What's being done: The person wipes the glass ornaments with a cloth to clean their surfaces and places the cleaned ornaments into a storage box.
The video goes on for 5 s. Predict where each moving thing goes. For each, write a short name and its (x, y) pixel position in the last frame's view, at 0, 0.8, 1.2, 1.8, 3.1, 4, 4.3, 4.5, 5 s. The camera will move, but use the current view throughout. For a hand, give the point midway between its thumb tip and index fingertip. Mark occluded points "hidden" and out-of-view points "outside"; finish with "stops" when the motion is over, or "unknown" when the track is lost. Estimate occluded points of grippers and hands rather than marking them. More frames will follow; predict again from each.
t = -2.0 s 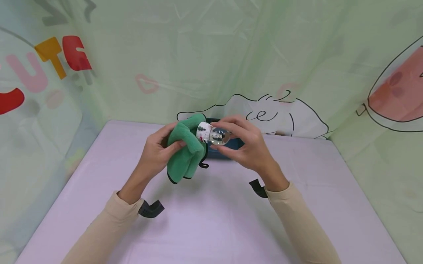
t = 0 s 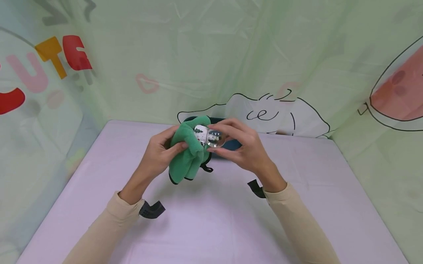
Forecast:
green cleaning cloth: (188, 149) (191, 149) (194, 152) (193, 152) (181, 162) (165, 160) (160, 161) (155, 162) (143, 165)
glass snow globe with white base: (210, 136) (210, 136) (211, 136) (209, 136) (213, 137) (221, 131) stops
left hand: (199, 136) (200, 134) (205, 137) (206, 136) (195, 143) (177, 143) (171, 144) (166, 145) (154, 149)
right hand: (220, 140) (221, 139) (222, 135) (217, 137) (225, 136) (230, 128) stops

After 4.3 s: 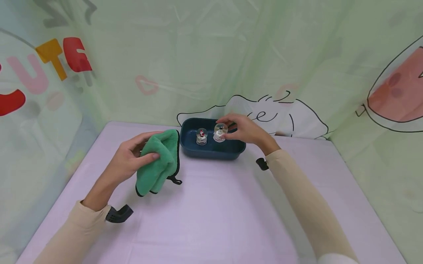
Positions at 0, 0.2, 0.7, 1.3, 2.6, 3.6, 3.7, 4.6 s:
green cleaning cloth: (159, 162) (154, 163) (143, 166) (133, 169) (140, 156) (135, 159) (137, 161) (142, 177)
left hand: (171, 145) (166, 146) (153, 150) (143, 152) (151, 142) (157, 150) (158, 152) (161, 167)
right hand: (230, 130) (229, 131) (228, 132) (227, 135) (242, 141) (258, 169) (259, 170) (261, 173)

